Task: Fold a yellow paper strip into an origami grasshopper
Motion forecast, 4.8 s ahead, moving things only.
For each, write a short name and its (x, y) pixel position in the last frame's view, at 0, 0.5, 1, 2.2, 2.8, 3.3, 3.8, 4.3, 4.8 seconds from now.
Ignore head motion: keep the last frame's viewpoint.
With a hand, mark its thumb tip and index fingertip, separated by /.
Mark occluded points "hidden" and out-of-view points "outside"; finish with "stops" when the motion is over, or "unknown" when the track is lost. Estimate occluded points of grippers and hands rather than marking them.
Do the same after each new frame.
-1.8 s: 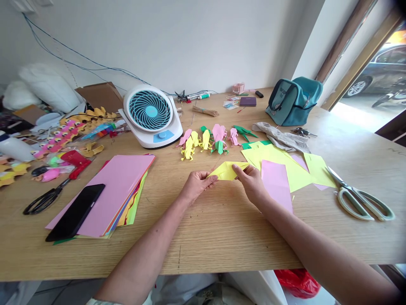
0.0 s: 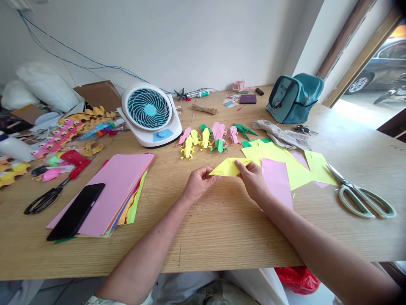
folded yellow origami paper: (228, 167) (228, 167) (229, 166) (225, 170) (226, 168) (221, 176) (215, 187) (219, 199) (222, 198)
left hand: (223, 177)/(215, 178) (221, 175)/(213, 180) (219, 172)/(216, 179) (222, 179)/(218, 184) (221, 175)/(220, 174) (225, 181)/(223, 178) (220, 192)/(218, 190) (219, 203)/(214, 204) (220, 212)/(222, 200)
right hand: (235, 160)/(238, 170) (235, 161)/(235, 168) (236, 159)/(237, 169) (230, 164)/(231, 170) (233, 162)/(232, 169) (223, 172)/(225, 178) (239, 183)/(235, 173) (239, 198)/(231, 186) (226, 196)/(222, 191)

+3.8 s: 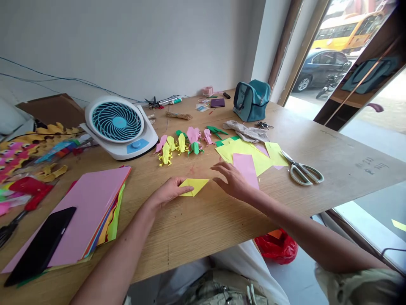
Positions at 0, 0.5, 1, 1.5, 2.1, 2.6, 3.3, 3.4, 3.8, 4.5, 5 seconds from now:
folded yellow origami paper: (193, 186) (198, 197) (200, 195) (204, 199) (204, 203) (202, 202) stops
left hand: (197, 190)/(197, 188) (199, 200)/(195, 202) (200, 207)/(200, 196) (200, 206)/(204, 207) (202, 211)/(204, 209) (202, 212)/(202, 212) (198, 213)/(202, 211) (196, 213)/(199, 211) (190, 212)/(192, 214) (199, 213)/(201, 213) (199, 212)/(202, 212)
right hand: (213, 179)/(210, 171) (214, 192)/(207, 183) (203, 193)/(201, 189) (216, 192)/(210, 191) (217, 205)/(211, 203) (208, 208)/(209, 211) (209, 208)/(208, 214) (209, 208)/(208, 214) (209, 208)/(209, 214) (208, 208)/(211, 214) (208, 207)/(212, 214)

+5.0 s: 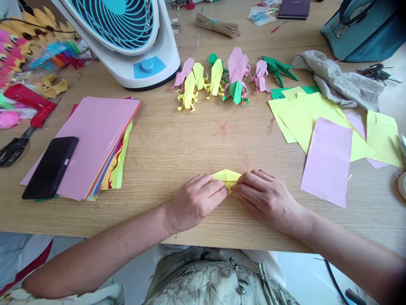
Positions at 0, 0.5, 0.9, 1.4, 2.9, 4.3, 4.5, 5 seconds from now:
folded yellow origami paper: (227, 180) (228, 178) (230, 178) (232, 177) (239, 179) stops
left hand: (224, 193)/(227, 192) (227, 190)/(225, 193) (228, 187)/(226, 189) (230, 186)/(229, 189) (230, 184)/(231, 188) (235, 182)/(232, 186) stops
right hand: (239, 190)/(241, 200) (237, 190)/(235, 192) (244, 188)/(241, 190) (244, 186)/(243, 189) (260, 181)/(256, 184) (260, 180)/(260, 185) (262, 180)/(261, 184) (252, 182)/(252, 184)

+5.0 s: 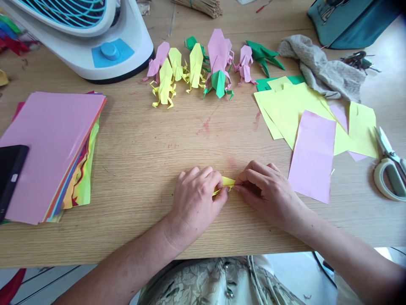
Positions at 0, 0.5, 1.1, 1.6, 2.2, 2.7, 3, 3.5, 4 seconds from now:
right hand: (239, 185)/(239, 187) (244, 184)/(245, 188) (246, 206)/(232, 187) (246, 204)/(234, 187) (247, 205)/(238, 185) (243, 207)/(230, 190) (245, 206)/(234, 191) (245, 207)/(234, 190) (242, 208)/(230, 192)

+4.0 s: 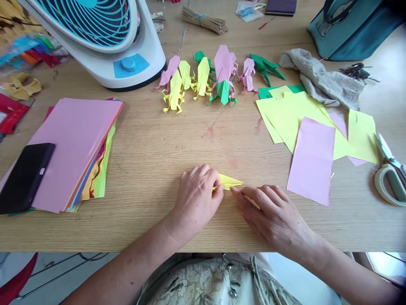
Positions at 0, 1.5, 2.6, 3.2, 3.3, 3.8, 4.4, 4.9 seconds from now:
folded yellow origami paper: (224, 181) (215, 180) stops
left hand: (216, 185)/(216, 190) (209, 183)/(212, 189) (205, 188)/(209, 191) stops
right hand: (243, 206)/(232, 190) (240, 206)/(228, 194) (236, 205)/(220, 192) stops

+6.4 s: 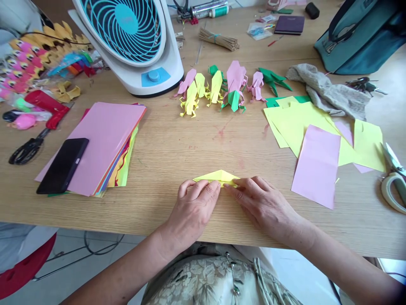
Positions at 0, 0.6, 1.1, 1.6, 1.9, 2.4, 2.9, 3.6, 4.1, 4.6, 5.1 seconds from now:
folded yellow origami paper: (221, 177) (222, 177) (223, 178) (224, 177) (223, 177) (224, 177) (224, 178) (222, 178) (210, 181) stops
left hand: (213, 198)/(223, 186) (217, 205)/(225, 183) (218, 207)/(225, 183) (216, 205)/(225, 183) (217, 205)/(224, 183) (215, 204)/(225, 184) (218, 206)/(225, 184) (219, 208)/(225, 183) (197, 191)/(210, 176) (205, 196)/(213, 190) (201, 198)/(211, 191)
right hand: (243, 201)/(225, 187) (244, 201)/(227, 186) (241, 200)/(231, 185) (243, 201)/(234, 185) (238, 204)/(227, 183) (245, 205)/(235, 185) (252, 203)/(243, 186) (242, 215)/(242, 181) (227, 207)/(219, 179) (227, 210)/(217, 183) (225, 212)/(217, 185)

